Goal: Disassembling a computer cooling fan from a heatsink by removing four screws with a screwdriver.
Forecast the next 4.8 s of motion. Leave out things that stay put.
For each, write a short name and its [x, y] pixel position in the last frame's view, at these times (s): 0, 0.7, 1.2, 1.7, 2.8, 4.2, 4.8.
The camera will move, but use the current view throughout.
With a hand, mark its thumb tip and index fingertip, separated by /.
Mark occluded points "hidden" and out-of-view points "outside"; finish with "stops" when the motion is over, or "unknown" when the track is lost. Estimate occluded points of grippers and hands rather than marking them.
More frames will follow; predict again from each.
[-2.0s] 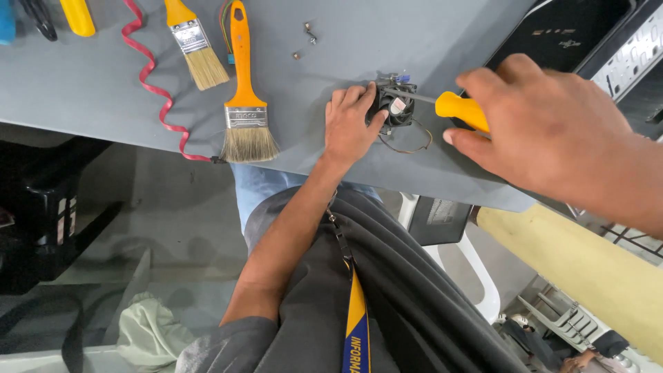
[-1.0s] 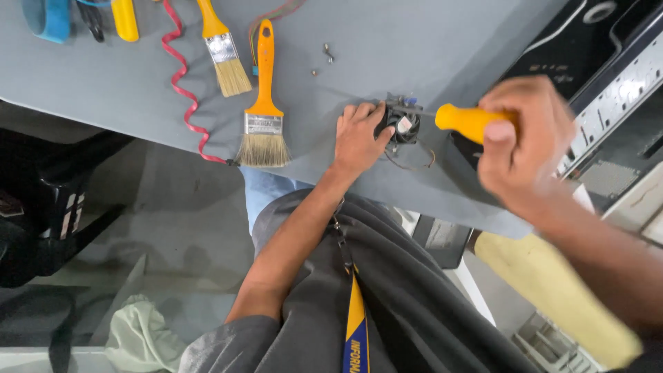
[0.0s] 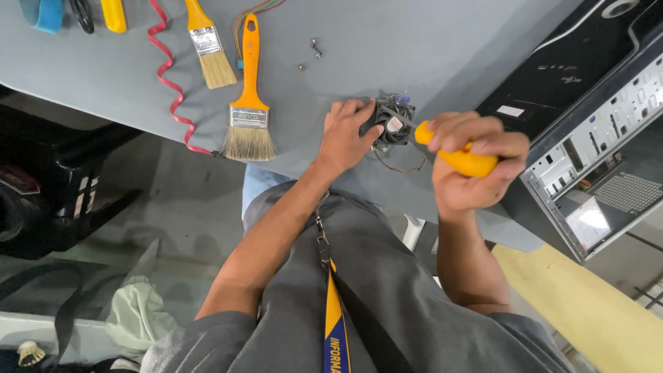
large yellow-handled screwdriver: [439, 141] [468, 161] [465, 157] [464, 159] [473, 148] [526, 168] [531, 166]
black cooling fan: [393, 123] [389, 123] [385, 123] [378, 122] [400, 136] [399, 130] [396, 126]
left hand: [378, 127]/[374, 104] [378, 127]/[374, 102] [378, 127]/[373, 103] [377, 127]/[372, 102] [403, 123]/[410, 117] [376, 109]/[392, 87] [385, 122]/[389, 93]
right hand: [518, 178]/[478, 158] [512, 199]/[485, 156] [512, 187]/[483, 146] [515, 156]/[481, 135] [511, 145]/[476, 123] [564, 152]/[571, 141] [575, 150]/[570, 149]

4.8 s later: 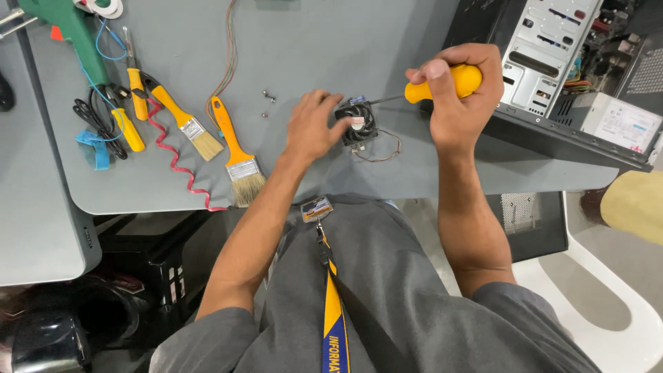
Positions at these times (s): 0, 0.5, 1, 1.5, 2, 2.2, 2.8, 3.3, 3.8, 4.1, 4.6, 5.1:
large yellow-handled screwdriver: [418, 92] [443, 97] [422, 93] [418, 83] [444, 110] [449, 125] [443, 137] [458, 136] [430, 137] [420, 131] [420, 164] [405, 115]
black cooling fan: [357, 122] [357, 124] [358, 124] [355, 120] [296, 93] [296, 104] [281, 104] [271, 95] [312, 62] [311, 73] [305, 75] [305, 75]
metal retention clip with blue tab: hidden hidden hidden hidden [355, 122] [355, 122] [355, 122] [355, 122] [355, 122] [355, 122] [347, 116] [338, 110]
left hand: [348, 123]/[342, 100] [358, 148]/[348, 105] [359, 148]/[351, 106] [356, 145]/[346, 103] [304, 102]/[291, 82] [282, 102]/[295, 103] [258, 106]/[287, 98] [253, 92]/[267, 85] [321, 79]/[311, 59] [319, 102]/[304, 78] [363, 151]/[355, 97] [362, 145]/[326, 84]
right hand: [436, 59]/[446, 61] [473, 65]/[482, 67] [444, 61]/[454, 65] [452, 53]/[462, 58] [493, 69]/[494, 77] [497, 86]/[496, 90] [494, 90]/[493, 98] [509, 94]/[510, 101] [407, 133]/[414, 124] [397, 130]/[413, 115] [398, 124]/[408, 119] [390, 121]/[404, 96]

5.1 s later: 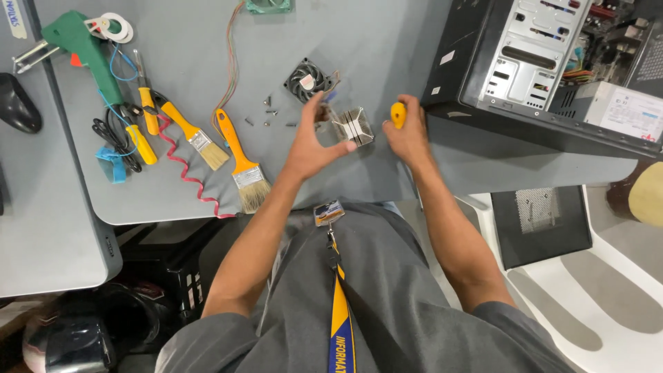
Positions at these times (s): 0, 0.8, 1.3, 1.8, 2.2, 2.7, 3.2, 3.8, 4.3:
large yellow-handled screwdriver: [399, 117] [370, 128] stops
black cooling fan: [307, 81] [307, 81] [307, 81] [307, 81] [307, 81] [307, 81] [306, 87] [319, 24] [382, 2]
square metal heatsink: [353, 127] [351, 130] outside stops
metal retention clip with blue tab: [333, 116] [298, 102] [295, 123] [308, 107] [339, 116] [368, 86] outside outside outside
left hand: [357, 149]/[320, 92] [261, 117]/[300, 95] [295, 138]/[310, 117] [320, 132]/[322, 109] [331, 114]/[343, 110] [325, 116]/[326, 94] [315, 106]/[298, 64] [328, 46]/outside [384, 26]/outside
right hand: [387, 124]/[400, 99] [361, 151]/[341, 111] [324, 22]/outside [329, 114]/[317, 84] [360, 131]/[356, 118] [374, 99]/[376, 90] [376, 35]/[376, 5] [363, 35]/[375, 8] [375, 90]/[373, 82]

